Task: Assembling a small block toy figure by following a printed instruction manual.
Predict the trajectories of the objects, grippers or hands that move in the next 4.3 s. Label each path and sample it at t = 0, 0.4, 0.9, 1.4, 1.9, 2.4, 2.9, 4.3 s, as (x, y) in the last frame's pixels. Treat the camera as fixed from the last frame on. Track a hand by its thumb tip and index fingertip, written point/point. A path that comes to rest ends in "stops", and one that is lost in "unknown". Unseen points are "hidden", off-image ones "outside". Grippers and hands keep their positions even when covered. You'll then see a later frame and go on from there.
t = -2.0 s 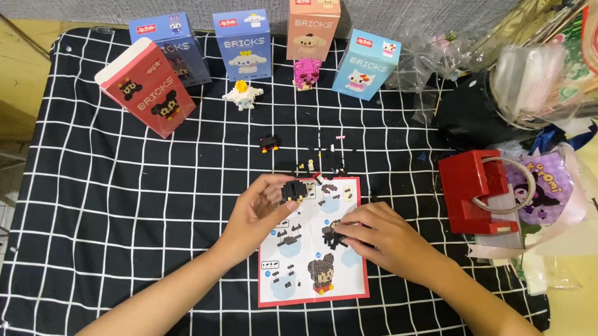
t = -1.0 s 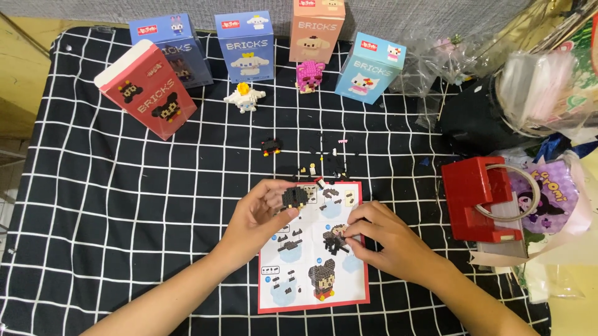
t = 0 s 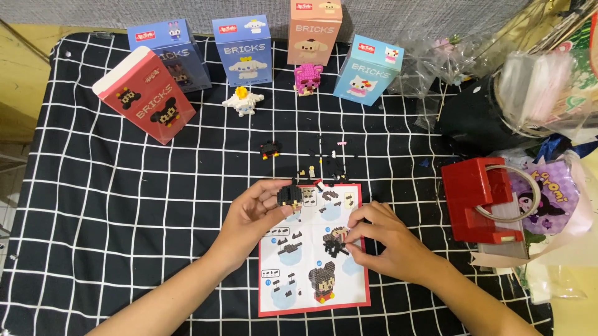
black brick figure head: (290, 196) (291, 199) (297, 206) (294, 201) (309, 230) (310, 237) (315, 249) (315, 249)
red-bordered instruction sheet: (313, 248) (313, 248) (313, 248) (313, 248) (313, 248) (313, 248) (313, 248) (315, 265)
left hand: (290, 209)/(293, 185) (291, 212)/(295, 188) (294, 222)/(299, 194) (293, 218)/(296, 193) (306, 248)/(309, 222) (309, 254)/(310, 231) (306, 236)/(306, 219) (309, 237)/(304, 225)
right hand: (347, 250)/(349, 246) (346, 249)/(346, 244) (345, 246)/(346, 244) (343, 245)/(343, 241) (345, 245)/(346, 240) (346, 246)/(348, 242) (373, 212)/(367, 200) (362, 218)/(348, 203)

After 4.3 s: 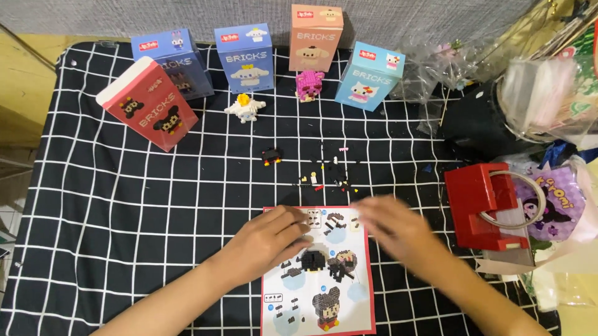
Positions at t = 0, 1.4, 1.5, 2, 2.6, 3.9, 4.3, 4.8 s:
left hand: (310, 244)/(306, 232) (291, 238)/(272, 256) (291, 239)/(272, 257) (303, 254)/(283, 256) (312, 291)/(318, 254) (322, 180)/(327, 168) (326, 260)/(328, 239) (316, 289)/(323, 256)
right hand: (364, 225)/(350, 210) (338, 232)/(331, 222) (336, 234)/(325, 225) (349, 239)/(334, 229) (337, 217)/(322, 202) (331, 170)/(322, 161) (342, 204)/(333, 202) (353, 286)/(342, 271)

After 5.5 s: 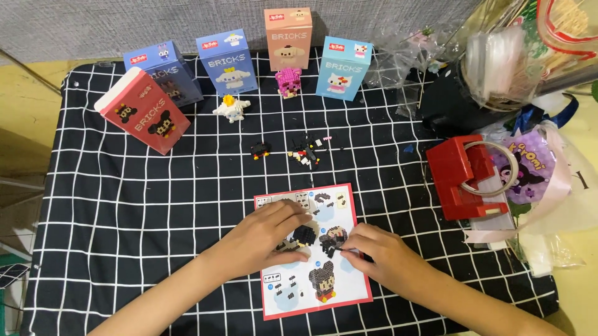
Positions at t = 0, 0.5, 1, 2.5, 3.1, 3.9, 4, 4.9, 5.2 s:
small black brick strip: (339, 249) (345, 217) (317, 203) (309, 201) (310, 207) (313, 209) stops
left hand: (307, 260)/(309, 221) (316, 229)/(318, 214) (317, 208)/(319, 201) (309, 205)/(308, 199) (310, 210)/(311, 204) (310, 211)/(313, 208) (310, 211)/(313, 208) (313, 214)/(315, 209) (315, 216)/(318, 211)
right hand: (345, 257)/(343, 251) (352, 219)/(349, 218) (325, 204)/(321, 203) (329, 238)/(330, 242) (328, 209)/(321, 203) (321, 215)/(317, 207) stops

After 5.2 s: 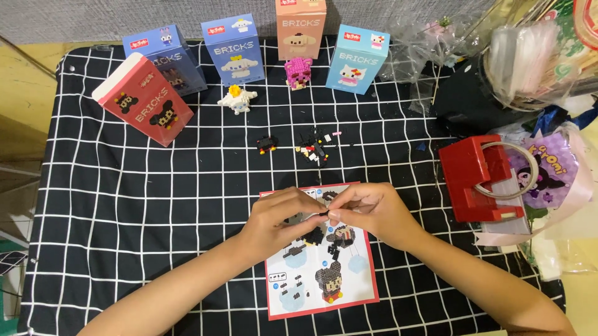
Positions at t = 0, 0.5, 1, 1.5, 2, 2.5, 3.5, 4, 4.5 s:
small black brick strip: (324, 214) (325, 206) (324, 208) (324, 209) (318, 197) (326, 223) hidden hidden hidden
left hand: (326, 217)/(330, 212) (318, 209)/(322, 206) (322, 212)/(324, 209) (323, 214)/(323, 209) (314, 202)/(315, 195) (323, 225)/(328, 224) (312, 201)/(316, 213) (280, 177)/(297, 191) (272, 177)/(291, 190)
right hand: (332, 217)/(326, 210) (336, 211)/(331, 202) (332, 213)/(325, 203) (334, 216)/(329, 204) (359, 189)/(353, 180) (361, 242)/(353, 250) (356, 243)/(359, 261) (367, 252)/(358, 266) (358, 252)/(353, 265)

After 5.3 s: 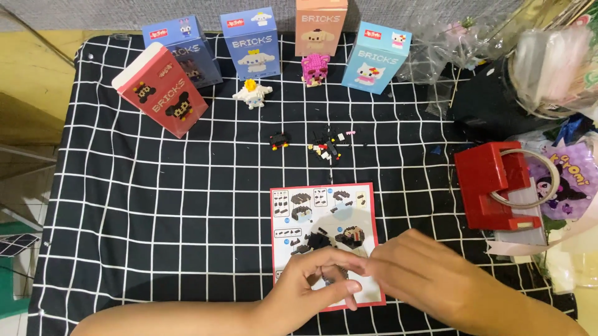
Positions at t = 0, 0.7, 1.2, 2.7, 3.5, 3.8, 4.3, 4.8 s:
left hand: (358, 288)/(365, 268) (346, 267)/(353, 263) (347, 269)/(348, 268) (353, 279)/(336, 284) (348, 259)/(343, 270) (335, 232)/(348, 255) (350, 259)/(347, 272) (352, 259)/(349, 264)
right hand: (376, 289)/(361, 267) (377, 276)/(360, 265) (368, 277)/(360, 265) (375, 280)/(354, 277) (361, 270)/(366, 254) (362, 264)/(371, 251) (367, 271)/(366, 262) (365, 274)/(360, 267)

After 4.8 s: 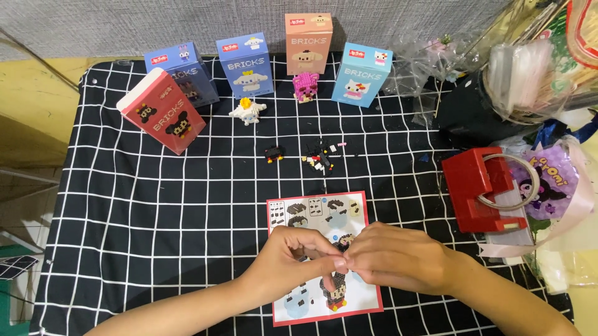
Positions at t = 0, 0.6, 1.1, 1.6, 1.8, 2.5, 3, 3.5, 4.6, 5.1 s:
left hand: (345, 263)/(343, 268) (304, 191)/(302, 193) (314, 209)/(312, 209) (330, 225)/(328, 223) (333, 230)/(331, 224) (320, 144)/(319, 146) (319, 144)/(316, 149) (319, 149)/(318, 147) (307, 250)/(318, 248) (316, 247)/(317, 233)
right hand: (357, 276)/(352, 270) (355, 273)/(358, 278) (352, 249)/(341, 254) (332, 228)/(323, 220) (337, 225)/(326, 225) (354, 221)/(352, 223) (344, 272)/(340, 272) (361, 237)/(360, 243) (332, 262)/(336, 260) (344, 256)/(335, 256)

